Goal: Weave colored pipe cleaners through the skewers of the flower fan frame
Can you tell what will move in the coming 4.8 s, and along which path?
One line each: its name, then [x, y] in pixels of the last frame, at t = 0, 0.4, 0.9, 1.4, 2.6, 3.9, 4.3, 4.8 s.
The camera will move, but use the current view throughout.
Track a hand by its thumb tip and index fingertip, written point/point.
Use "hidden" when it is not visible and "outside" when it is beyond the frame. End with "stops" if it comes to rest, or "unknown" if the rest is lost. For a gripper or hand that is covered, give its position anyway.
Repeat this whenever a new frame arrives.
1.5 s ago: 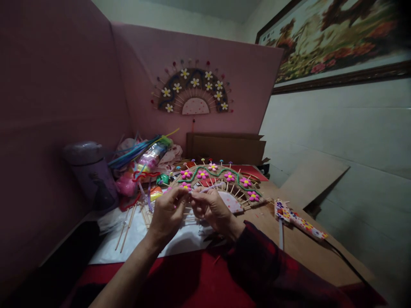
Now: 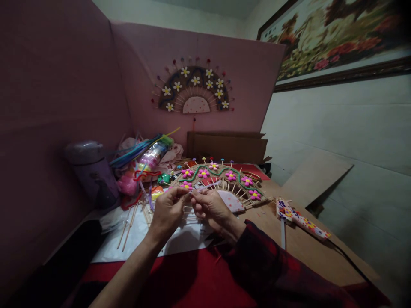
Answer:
right hand: [192, 190]/[196, 196] [191, 190]/[192, 199] [193, 190]/[192, 197] [189, 192]/[193, 202] [191, 191]/[193, 203] [191, 190]/[192, 203] [195, 185]/[193, 200] [195, 193]/[191, 189]

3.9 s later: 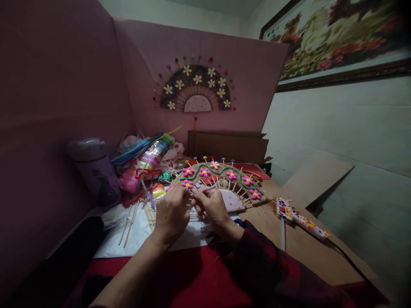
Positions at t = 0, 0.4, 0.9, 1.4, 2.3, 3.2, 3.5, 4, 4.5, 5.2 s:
left hand: [187, 195]/[189, 199] [191, 193]/[193, 192] [190, 187]/[187, 191] [190, 187]/[187, 190] [191, 192]/[187, 195] [194, 191]/[191, 192] [194, 190]/[192, 192] [195, 193]/[192, 197] [192, 190]/[191, 193] [193, 197]/[190, 207]
right hand: [192, 188]/[193, 201] [197, 183]/[194, 198] [197, 191]/[192, 187] [195, 195]/[191, 193] [195, 195]/[192, 196] [193, 192]/[192, 198] [192, 188]/[196, 196] [191, 193]/[198, 199] [191, 192]/[192, 199] [194, 199]/[198, 204]

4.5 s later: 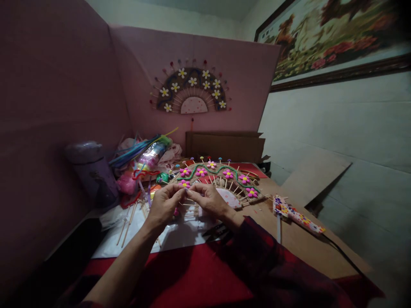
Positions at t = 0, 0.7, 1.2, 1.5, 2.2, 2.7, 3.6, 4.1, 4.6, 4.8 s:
left hand: [188, 189]/[187, 193] [188, 197]/[187, 207] [188, 199]/[187, 207] [190, 200]/[185, 209] [185, 198]/[183, 207] [188, 192]/[189, 198] [188, 191]/[188, 196] [190, 191]/[188, 195] stops
right hand: [187, 192]/[189, 199] [190, 198]/[194, 203] [192, 199]/[196, 204] [193, 201]/[196, 205] [195, 202]/[189, 207] [188, 192]/[190, 197] [188, 192]/[193, 196] [186, 193]/[191, 197] [189, 192]/[192, 197] [190, 191]/[190, 198]

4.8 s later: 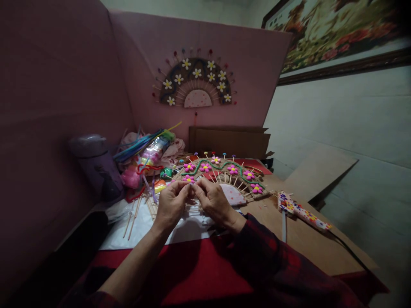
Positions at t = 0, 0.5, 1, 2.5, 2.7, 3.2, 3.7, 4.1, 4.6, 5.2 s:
left hand: [193, 185]/[193, 186] [193, 189]/[194, 190] [194, 189]/[195, 189] [200, 189]/[195, 192] [198, 188]/[194, 191] [195, 188]/[194, 190] [196, 189]/[192, 195] [192, 188]/[192, 191] [189, 189]/[191, 190] [185, 191]/[192, 190]
right hand: [195, 186]/[195, 193] [195, 191]/[198, 197] [196, 190]/[198, 196] [197, 186]/[197, 190] [197, 186]/[197, 192] [196, 186]/[198, 191] [195, 186]/[200, 186] [197, 186]/[197, 186] [192, 188]/[196, 187] [193, 190]/[192, 190]

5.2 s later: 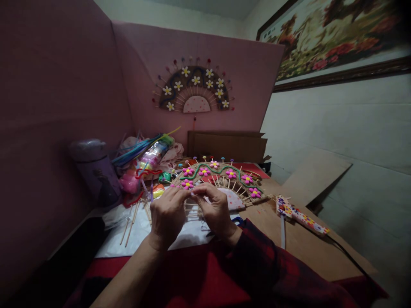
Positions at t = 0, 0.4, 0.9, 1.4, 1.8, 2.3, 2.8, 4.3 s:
left hand: [185, 196]/[192, 195] [188, 195]/[194, 192] [187, 197]/[190, 201] [189, 197]/[195, 194] [192, 196]/[196, 193] [191, 198]/[193, 202] [194, 194]/[196, 191] [194, 191]/[192, 197]
right hand: [193, 195]/[192, 195] [194, 197]/[193, 196] [194, 201]/[191, 199] [199, 196]/[193, 192] [198, 196]/[193, 197] [195, 198]/[194, 203] [196, 193]/[194, 199] [194, 193]/[194, 203]

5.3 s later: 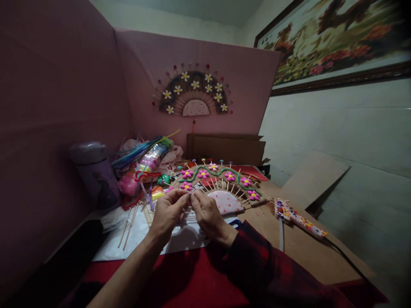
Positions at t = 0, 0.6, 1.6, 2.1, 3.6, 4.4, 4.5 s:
light purple pipe cleaner: [191, 193] [190, 194] [189, 194] [189, 198] [183, 193] [186, 196] [186, 196]
left hand: [192, 194]/[190, 196] [192, 193]/[190, 199] [187, 198]/[191, 199] [186, 202]/[186, 209] [187, 193]/[188, 192] [188, 196]/[188, 203] [188, 196]/[188, 204]
right hand: [193, 196]/[192, 207] [192, 196]/[191, 197] [193, 197]/[189, 200] [192, 201]/[191, 205] [189, 192]/[192, 196] [188, 198]/[187, 198] [188, 198]/[187, 200]

